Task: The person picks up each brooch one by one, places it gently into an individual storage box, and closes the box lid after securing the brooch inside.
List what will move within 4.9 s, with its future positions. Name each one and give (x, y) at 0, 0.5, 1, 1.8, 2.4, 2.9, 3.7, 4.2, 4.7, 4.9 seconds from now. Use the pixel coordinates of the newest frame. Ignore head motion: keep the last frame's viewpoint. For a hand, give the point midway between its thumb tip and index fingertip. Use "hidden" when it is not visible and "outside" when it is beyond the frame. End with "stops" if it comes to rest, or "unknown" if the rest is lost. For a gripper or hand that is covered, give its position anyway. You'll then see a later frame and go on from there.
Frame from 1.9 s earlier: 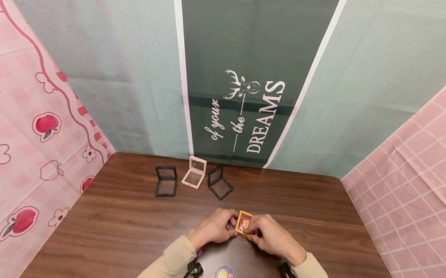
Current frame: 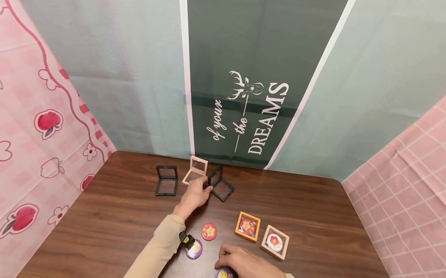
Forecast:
black hinged display box: (221, 185) (221, 188) (218, 192) (218, 200) (218, 202) stops
round purple and yellow brooch: (224, 274) (224, 273) (224, 272) (224, 269) (225, 238) (221, 219) (219, 209) stops
left hand: (215, 188) (215, 191) (214, 191) (213, 189) (212, 191) (213, 199) stops
right hand: outside outside outside (225, 268) (229, 235) (227, 217) (225, 212) stops

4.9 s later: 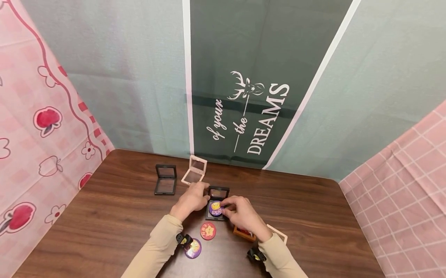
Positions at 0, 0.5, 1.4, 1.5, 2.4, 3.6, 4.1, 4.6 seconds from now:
left hand: (214, 197) (214, 196) (217, 194) (219, 193) (221, 194) (220, 212) (220, 216) (219, 217)

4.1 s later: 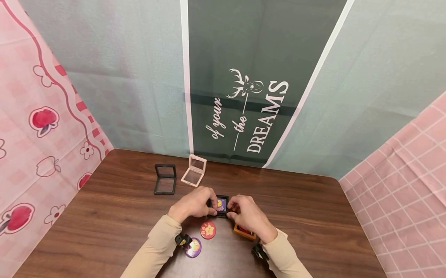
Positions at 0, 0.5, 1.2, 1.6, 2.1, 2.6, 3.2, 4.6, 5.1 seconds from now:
black hinged display box: (165, 179) (165, 179) (165, 179) (165, 179) (165, 179) (165, 179) (165, 179) (167, 185) (171, 194)
left hand: (219, 215) (219, 217) (220, 217) (221, 211) (200, 179) (153, 157) (157, 174) (162, 184) (167, 192)
right hand: (232, 214) (232, 215) (233, 215) (235, 215) (231, 211) (218, 217) (194, 252) (192, 254) (195, 245)

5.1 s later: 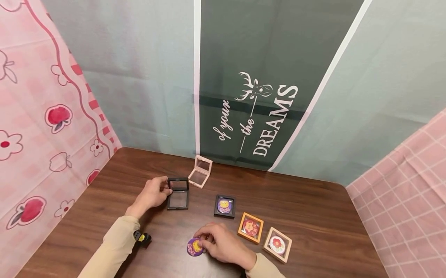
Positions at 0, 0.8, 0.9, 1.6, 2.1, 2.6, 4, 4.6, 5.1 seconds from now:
black hinged display box: (178, 194) (180, 214) (180, 217) (182, 230) (182, 236) (183, 236) (183, 237) (183, 240) (183, 242)
round purple and yellow brooch: (195, 246) (194, 237) (194, 237) (193, 235) (190, 237) (186, 240) stops
left hand: (173, 191) (173, 211) (173, 214) (175, 226) (176, 233) (177, 233) (182, 232) (184, 229) (185, 239)
right hand: (199, 245) (199, 237) (199, 237) (198, 235) (198, 237) (197, 241) (198, 247) (196, 241) (197, 246)

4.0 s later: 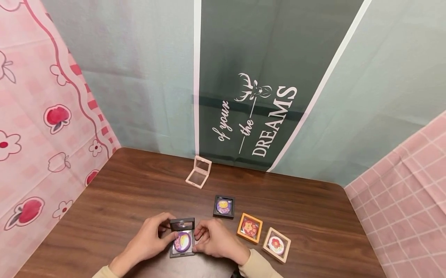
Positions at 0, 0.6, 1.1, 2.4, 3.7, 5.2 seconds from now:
left hand: (181, 232) (184, 229) (184, 240) (176, 264) (181, 234) (196, 167)
right hand: (197, 247) (195, 242) (196, 246) (192, 251) (204, 235) (209, 241)

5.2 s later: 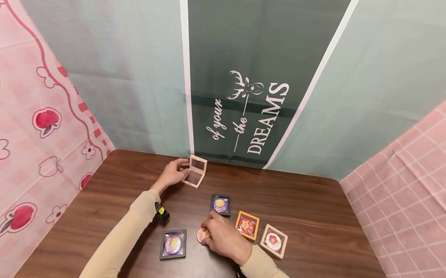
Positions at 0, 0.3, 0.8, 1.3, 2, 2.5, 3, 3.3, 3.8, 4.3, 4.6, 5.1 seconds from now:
pale pink hinged display box: (195, 172) (195, 172) (195, 174) (194, 176) (191, 182) (191, 188) (191, 194) (192, 199) (196, 208) (198, 213) (200, 216) (199, 216)
round red brooch with yellow star: (204, 235) (204, 235) (204, 236) (203, 238) (202, 239) (201, 239) (204, 234) (207, 229) (209, 222) (207, 221) (206, 222) (201, 222)
left hand: (191, 166) (194, 167) (193, 172) (191, 176) (187, 183) (187, 188) (186, 195) (186, 199) (189, 208) (190, 215) stops
right hand: (206, 241) (205, 239) (207, 237) (206, 235) (206, 234) (206, 234) (209, 230) (212, 225) (215, 219) (215, 219) (214, 220) (211, 221)

